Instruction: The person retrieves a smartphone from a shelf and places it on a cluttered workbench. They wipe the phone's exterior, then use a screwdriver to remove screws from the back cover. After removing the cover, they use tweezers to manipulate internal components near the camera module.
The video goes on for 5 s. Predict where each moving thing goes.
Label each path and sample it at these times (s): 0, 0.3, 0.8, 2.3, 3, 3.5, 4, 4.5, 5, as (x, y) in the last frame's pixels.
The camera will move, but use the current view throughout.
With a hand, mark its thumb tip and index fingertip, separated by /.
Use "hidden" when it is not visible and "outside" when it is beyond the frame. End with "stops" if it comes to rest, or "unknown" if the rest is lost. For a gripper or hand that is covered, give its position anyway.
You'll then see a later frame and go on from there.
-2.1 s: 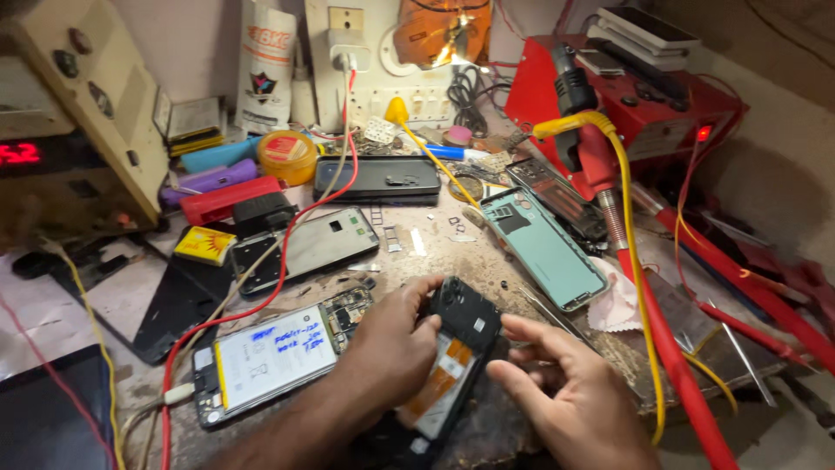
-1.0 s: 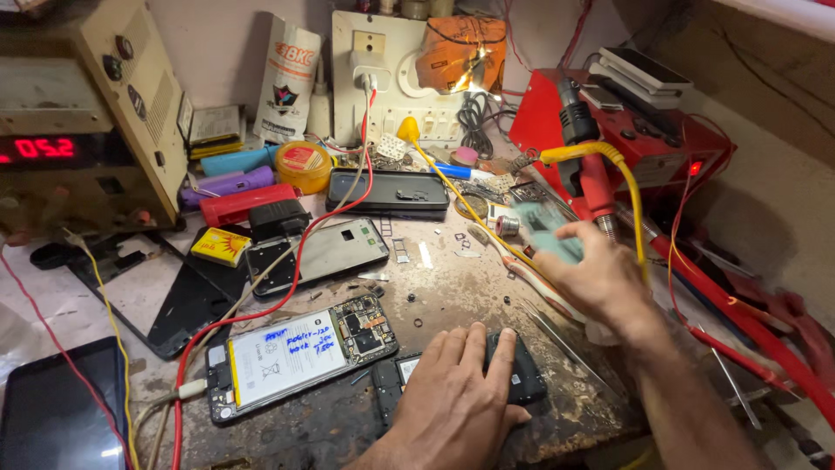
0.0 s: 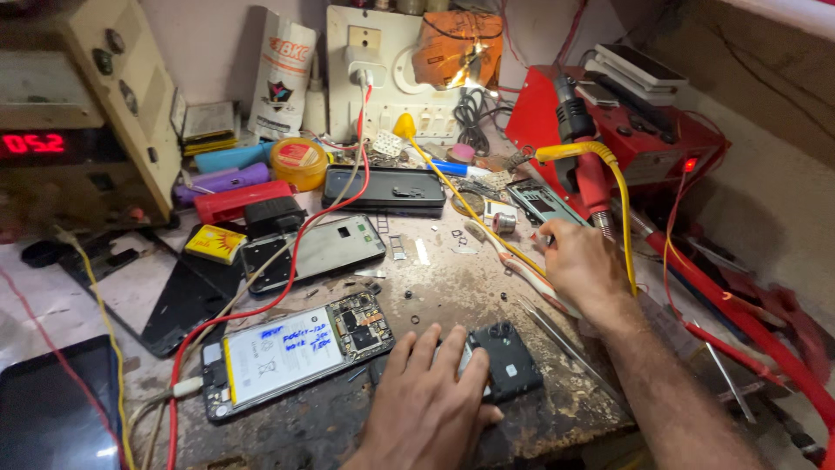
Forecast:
black smartphone with exposed battery and orange flex cable: (457, 375) (464, 342) (473, 420) (438, 375) (435, 380) stops
red precision screwdriver: (540, 240) (515, 197) (539, 308) (479, 282) (477, 286) (479, 288) (467, 304) (472, 299) (476, 293)
left hand: (499, 417)/(476, 353) (503, 380)/(476, 331) (461, 409)/(459, 402) (483, 406)/(431, 305) (465, 382)/(430, 303) (467, 381)/(428, 298) (466, 378)/(430, 297) (452, 363)/(430, 298) (451, 349)/(444, 336)
right hand: (550, 244)/(541, 230) (520, 210)/(515, 186) (531, 322)/(532, 288) (459, 314)/(494, 252) (463, 319)/(492, 256) (466, 321)/(497, 258) (461, 329)/(479, 273) (479, 304)/(501, 263) (471, 321)/(490, 258)

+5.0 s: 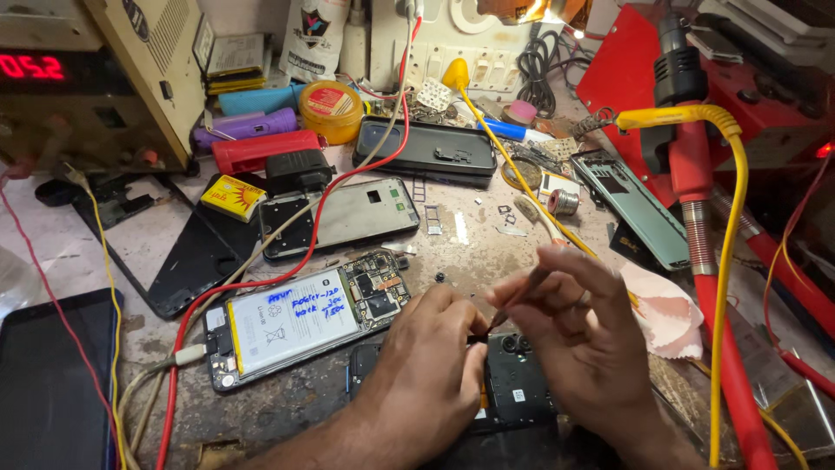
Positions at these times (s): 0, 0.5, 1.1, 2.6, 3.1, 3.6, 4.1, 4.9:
red precision screwdriver: (524, 291) (529, 288) (621, 281) (570, 282) (576, 291) (579, 287) (598, 282) (661, 293)
left hand: (483, 351)/(477, 334) (486, 341)/(476, 336) (519, 304)/(510, 295) (523, 368)/(520, 277) (524, 336)/(516, 333) (527, 335)/(521, 329) (529, 330)/(515, 330) (516, 316)/(504, 309)
right hand: (514, 323)/(549, 251) (524, 315)/(571, 240) (587, 294)/(689, 226) (546, 305)/(609, 252) (545, 320)/(607, 264) (554, 304)/(620, 240) (576, 298)/(661, 239) (618, 304)/(729, 260)

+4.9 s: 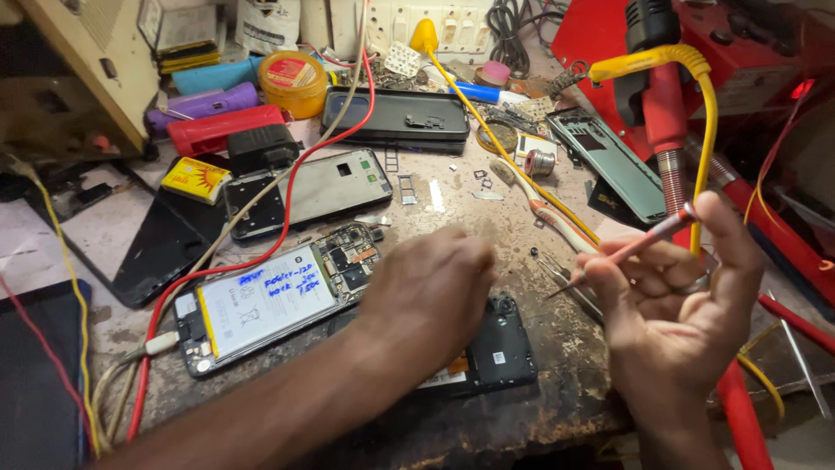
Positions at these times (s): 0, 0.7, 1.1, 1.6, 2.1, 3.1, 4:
black smartphone with exposed battery and orange flex cable: (441, 355) (428, 348) (428, 346) (429, 345) (429, 343) (419, 357) (422, 357)
red precision screwdriver: (631, 248) (600, 277) (595, 289) (598, 305) (593, 313) (578, 334) (609, 332)
left hand: (492, 283)/(480, 278) (506, 399)/(465, 316) (501, 396)/(468, 311) (500, 401)/(466, 300) (502, 398)/(495, 304) (528, 365)/(518, 352) (533, 360)/(522, 351)
right hand: (591, 263)/(697, 208) (574, 295)/(668, 233) (566, 307)/(655, 241) (571, 328)/(661, 259) (550, 343)/(647, 286) (569, 349)/(632, 295) (584, 348)/(665, 296)

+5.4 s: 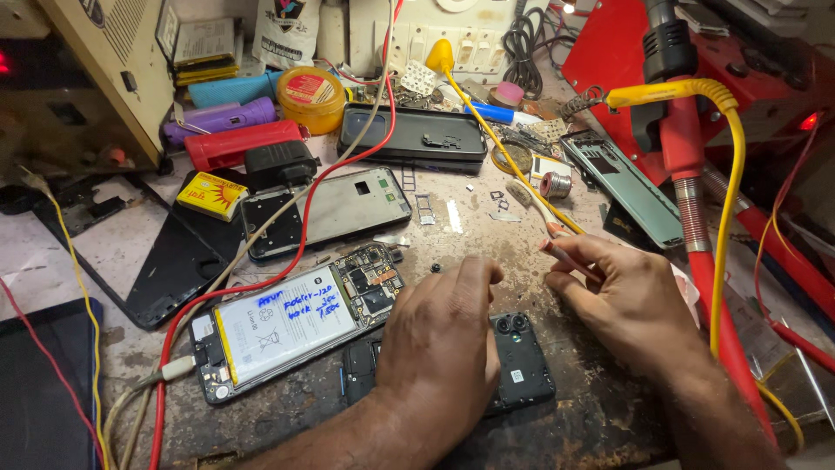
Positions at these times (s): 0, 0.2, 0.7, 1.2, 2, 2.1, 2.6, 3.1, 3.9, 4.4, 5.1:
red precision screwdriver: (577, 265) (575, 263) (597, 299) (595, 305) (533, 263) (518, 271) (676, 296) (645, 353) (630, 272) (600, 280) (574, 291)
small black camera lens ring: hidden hidden (542, 323) (532, 321) (511, 295) (509, 293) (498, 279) stops
left hand: (476, 316)/(490, 280) (475, 315)/(485, 275) (532, 332)/(531, 307) (534, 327)/(522, 313) (518, 317)/(490, 308) (511, 313)/(488, 307) (519, 419)/(486, 343) (511, 430)/(483, 327) (554, 332)/(534, 303) (526, 277)/(533, 269) (513, 343)/(513, 324)
right hand: (549, 273)/(551, 241) (551, 272)/(553, 243) (567, 319)/(568, 287) (563, 319)/(555, 298) (513, 271)/(517, 262) (506, 277)/(508, 265) (648, 297)/(658, 263) (626, 355)/(731, 330) (614, 283)/(719, 254) (579, 290)/(670, 239) (555, 318)/(614, 255)

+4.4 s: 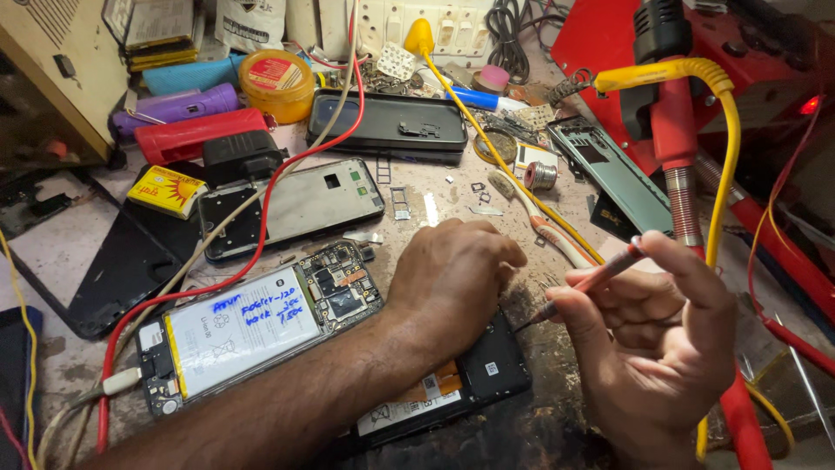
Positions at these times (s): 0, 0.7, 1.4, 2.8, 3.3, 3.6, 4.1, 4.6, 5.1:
black smartphone with exposed battery and orange flex cable: (437, 379) (422, 374) (421, 370) (415, 368) (422, 368) (418, 372) stops
red precision screwdriver: (587, 281) (559, 292) (568, 285) (544, 340) (531, 374) (537, 366) (527, 374) (536, 358) (603, 327)
left hand: (510, 275)/(518, 266) (494, 348)/(494, 327) (495, 352)/(486, 325) (457, 400)/(465, 306) (454, 403)/(457, 311) (456, 401)/(461, 312) (456, 426)/(483, 389) (457, 422)/(481, 394) (505, 408)/(490, 385)
right hand: (565, 291)/(663, 236) (540, 320)/(602, 254) (545, 300)/(631, 240) (514, 387)/(595, 306) (513, 411)/(579, 352) (528, 398)/(591, 346) (525, 393)/(591, 339) (514, 392)/(605, 316) (562, 347)/(678, 289)

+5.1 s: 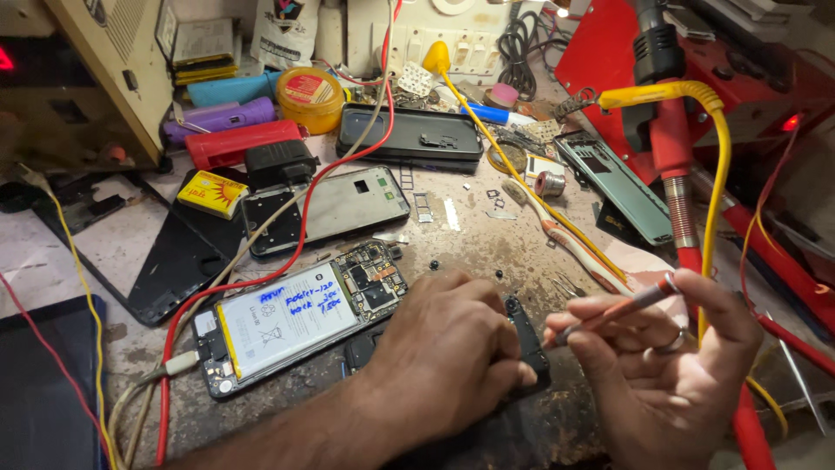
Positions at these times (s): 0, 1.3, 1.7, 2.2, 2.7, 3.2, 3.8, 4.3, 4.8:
red precision screwdriver: (613, 311) (593, 279) (594, 273) (633, 245) (603, 254) (573, 289) (566, 285) stops
metal tweezers: (571, 289) (571, 289) (571, 289) (571, 289) (571, 289) (591, 313) (581, 312) stops
left hand: (525, 386)/(511, 367) (515, 327)/(522, 308) (521, 322)/(524, 319) (520, 282)/(514, 279) (528, 317)/(511, 314) (534, 305)/(523, 301) (538, 262)/(516, 252) (504, 327)/(481, 285) (516, 400)/(492, 278)
right hand: (577, 330)/(679, 276) (566, 305)/(641, 248) (560, 309)/(644, 241) (618, 274)/(641, 226) (607, 279)/(611, 259) (576, 311)/(582, 286) (570, 317)/(580, 297) (565, 323)/(563, 299) (594, 335)/(597, 307)

